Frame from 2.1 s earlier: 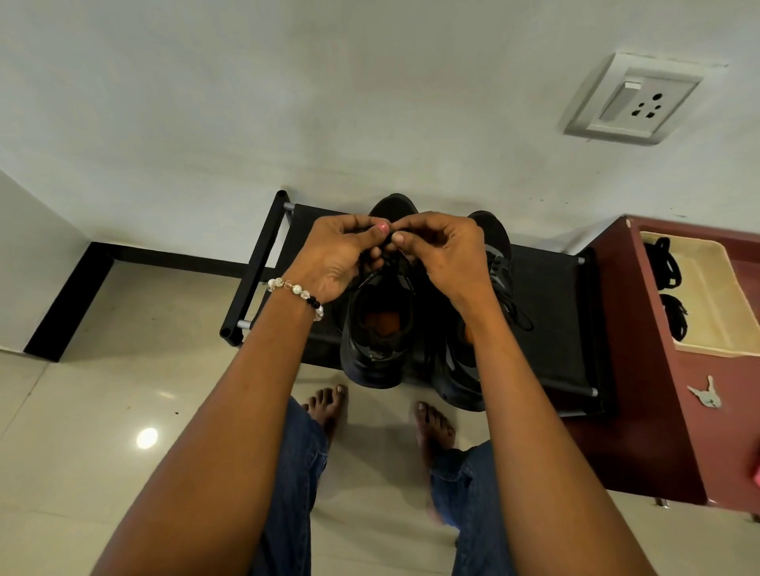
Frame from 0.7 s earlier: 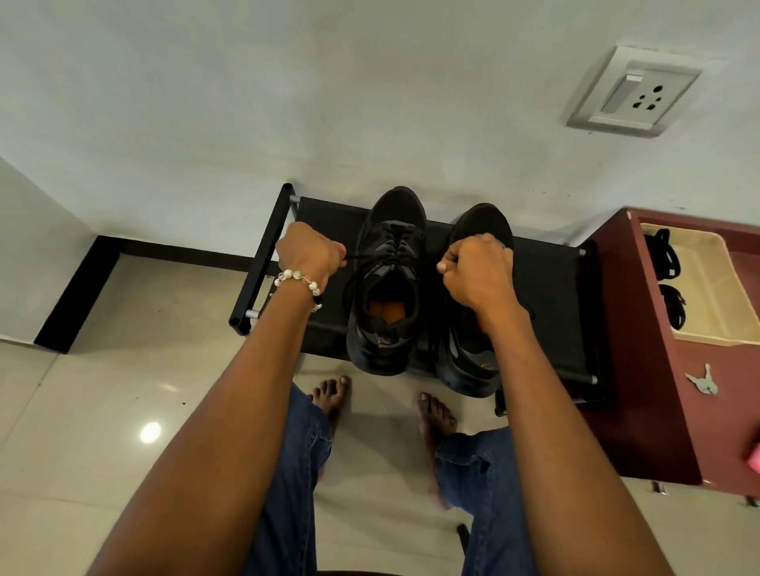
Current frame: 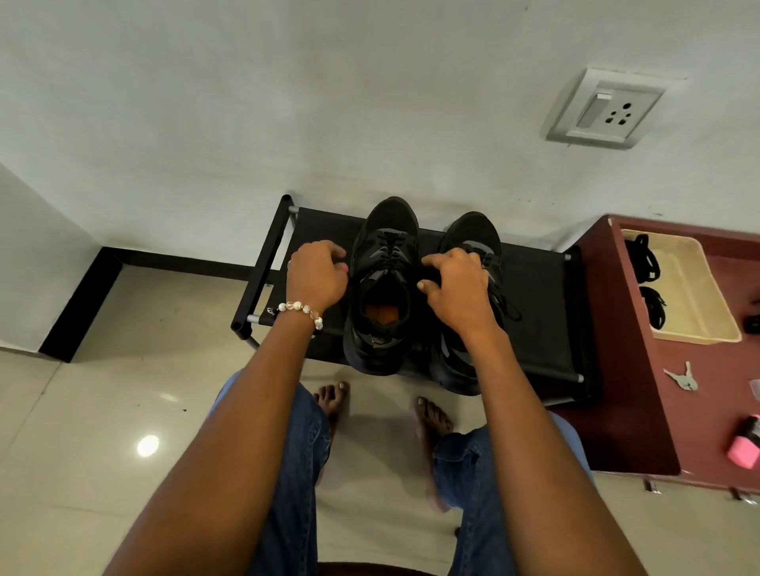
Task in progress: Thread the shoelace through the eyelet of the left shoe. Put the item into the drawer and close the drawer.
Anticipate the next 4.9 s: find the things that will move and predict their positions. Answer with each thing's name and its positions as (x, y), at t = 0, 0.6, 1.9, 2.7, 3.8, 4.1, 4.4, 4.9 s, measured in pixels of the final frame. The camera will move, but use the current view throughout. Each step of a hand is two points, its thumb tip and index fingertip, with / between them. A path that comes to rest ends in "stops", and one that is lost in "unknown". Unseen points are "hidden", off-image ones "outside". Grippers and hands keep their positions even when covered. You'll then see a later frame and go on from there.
black shoelace: (387, 258) (401, 258) (428, 296) hidden hidden hidden hidden hidden
black sneaker: (463, 309) (471, 289) (465, 309) stops
maroon drawer: (701, 489) (701, 489) (701, 489) (726, 483) (758, 518) (746, 557) (756, 565) outside
left hand: (343, 265)/(342, 253) (368, 304)/(365, 264) (602, 347)/(634, 340) (721, 513)/(736, 492) (743, 517)/(759, 504) outside outside outside
right hand: (424, 279)/(426, 257) (449, 335)/(455, 299) (657, 364)/(645, 347) (752, 502)/outside outside outside outside outside

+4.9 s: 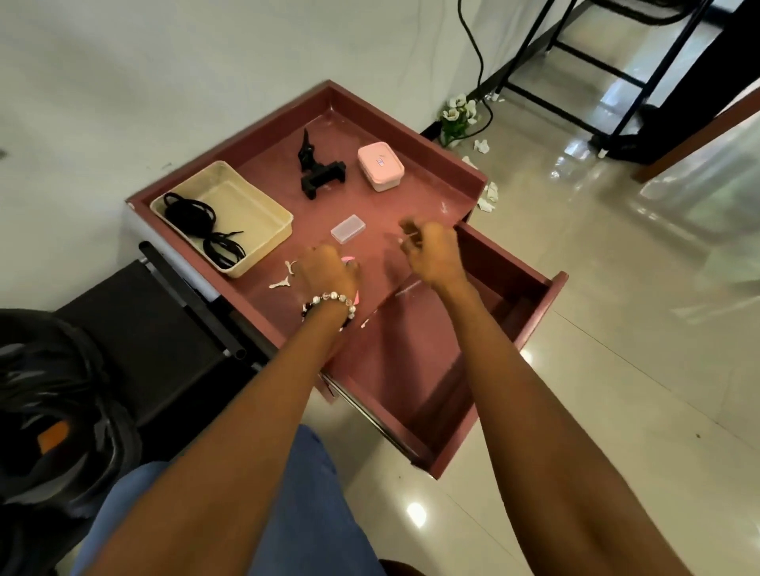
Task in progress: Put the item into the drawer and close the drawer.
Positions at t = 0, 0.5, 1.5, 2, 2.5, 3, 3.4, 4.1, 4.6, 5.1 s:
pink highlighter: (353, 279) (347, 266) (383, 341) (381, 346) stops
small clear plastic case: (348, 228) (355, 237) (412, 371) (416, 381) stops
silver keys: (284, 278) (284, 278) (284, 278) (284, 278) (300, 264) (314, 252) (354, 275) (420, 313) stops
pink lidded box: (380, 165) (380, 165) (380, 165) (380, 165) (380, 165) (374, 163) (394, 190) (456, 323) (454, 330) (448, 322)
left hand: (352, 260)/(338, 258) (354, 268)/(339, 276) (378, 349)/(374, 348) (413, 328)/(413, 325) (302, 284)/(292, 271) (304, 250)/(303, 247) (310, 248)/(314, 250) (418, 317)/(422, 319) (413, 314)/(417, 321) (384, 254)/(399, 247)
right hand: (403, 239)/(401, 225) (360, 245)/(350, 229) (417, 368)/(423, 364) (435, 304)/(436, 302) (367, 219)/(382, 207) (367, 184)/(392, 162) (389, 213)/(410, 195) (442, 333)/(468, 330) (451, 359)/(464, 342) (430, 260)/(430, 258)

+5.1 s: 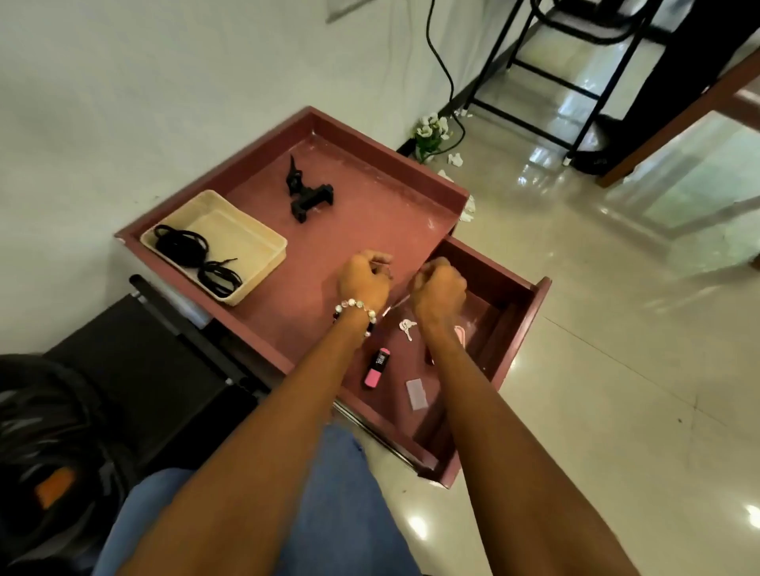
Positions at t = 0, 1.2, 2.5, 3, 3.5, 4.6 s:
maroon drawer: (445, 350) (445, 350) (445, 350) (441, 343) (431, 323) (384, 349)
black phone holder clamp: (305, 194) (400, 214) (450, 290) (463, 302) (463, 302) hidden
left hand: (380, 272)/(394, 265) (338, 232)/(348, 223) (416, 336)/(422, 329) (493, 412)/(455, 346) (440, 374)/(399, 310) (299, 285)/(300, 278)
right hand: (424, 276)/(423, 273) (386, 227)/(413, 219) (453, 296)/(462, 286) (491, 358)/(513, 348) (438, 332)/(464, 323) (338, 246)/(337, 257)

